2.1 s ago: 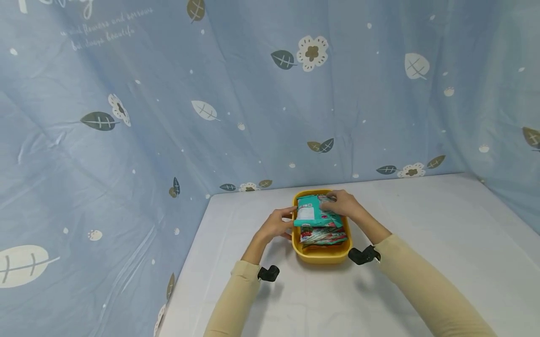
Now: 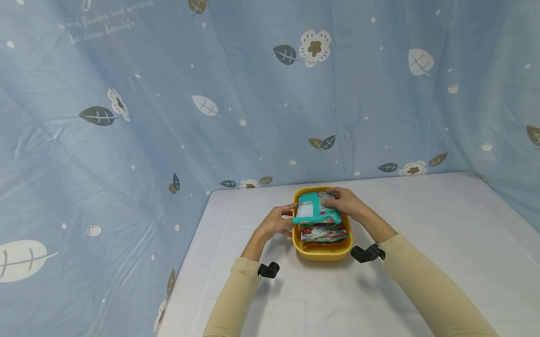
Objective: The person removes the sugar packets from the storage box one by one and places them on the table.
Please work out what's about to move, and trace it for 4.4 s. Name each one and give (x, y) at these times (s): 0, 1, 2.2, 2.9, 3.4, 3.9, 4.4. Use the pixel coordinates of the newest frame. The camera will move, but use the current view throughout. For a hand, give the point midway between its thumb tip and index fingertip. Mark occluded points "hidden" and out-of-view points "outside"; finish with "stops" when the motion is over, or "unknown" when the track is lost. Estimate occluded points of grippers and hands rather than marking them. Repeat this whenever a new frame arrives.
right hand: (324, 197) (323, 198) (324, 194) (325, 192) (328, 190) (332, 189) (333, 188)

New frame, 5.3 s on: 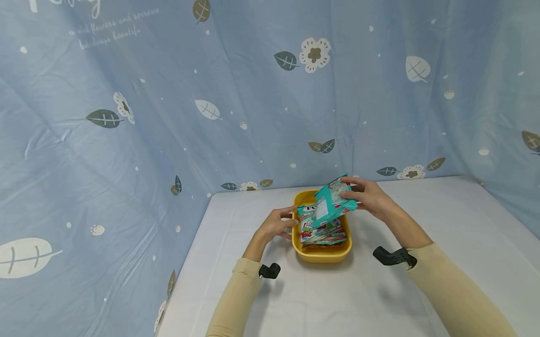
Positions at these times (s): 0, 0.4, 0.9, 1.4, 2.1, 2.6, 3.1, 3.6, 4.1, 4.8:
teal candy packet with white label: (334, 202) (340, 200) (349, 198) (357, 198) (364, 200) (371, 200) (372, 203) (372, 207) (371, 210) (368, 214)
right hand: (340, 186) (346, 184) (357, 183) (367, 182) (376, 183) (382, 184) (385, 187) (385, 190) (382, 194) (378, 199)

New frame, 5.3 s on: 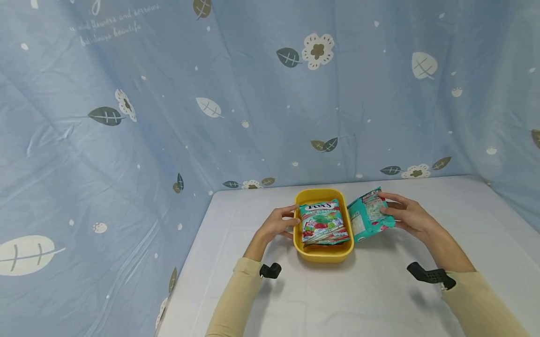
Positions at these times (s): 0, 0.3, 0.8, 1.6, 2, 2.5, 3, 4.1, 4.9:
teal candy packet with white label: (370, 215) (372, 216) (375, 221) (377, 224) stops
right hand: (381, 200) (383, 202) (386, 208) (388, 214) (388, 216) (390, 218) (389, 221) (387, 220) (376, 217)

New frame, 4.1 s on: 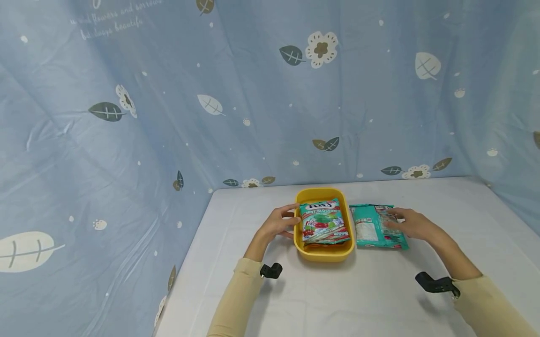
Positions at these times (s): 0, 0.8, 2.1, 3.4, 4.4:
right hand: (388, 220) (377, 217) (356, 210) (330, 208) (321, 215)

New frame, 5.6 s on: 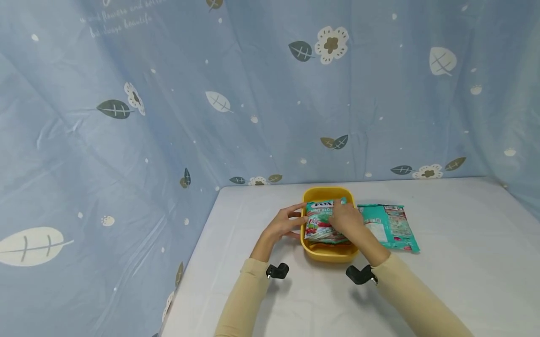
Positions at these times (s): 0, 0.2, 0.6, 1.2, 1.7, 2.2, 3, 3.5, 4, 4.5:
right hand: (333, 213) (331, 212) (330, 211) (327, 209) (329, 210) (329, 209) (327, 204) (328, 202) (330, 200) (333, 198)

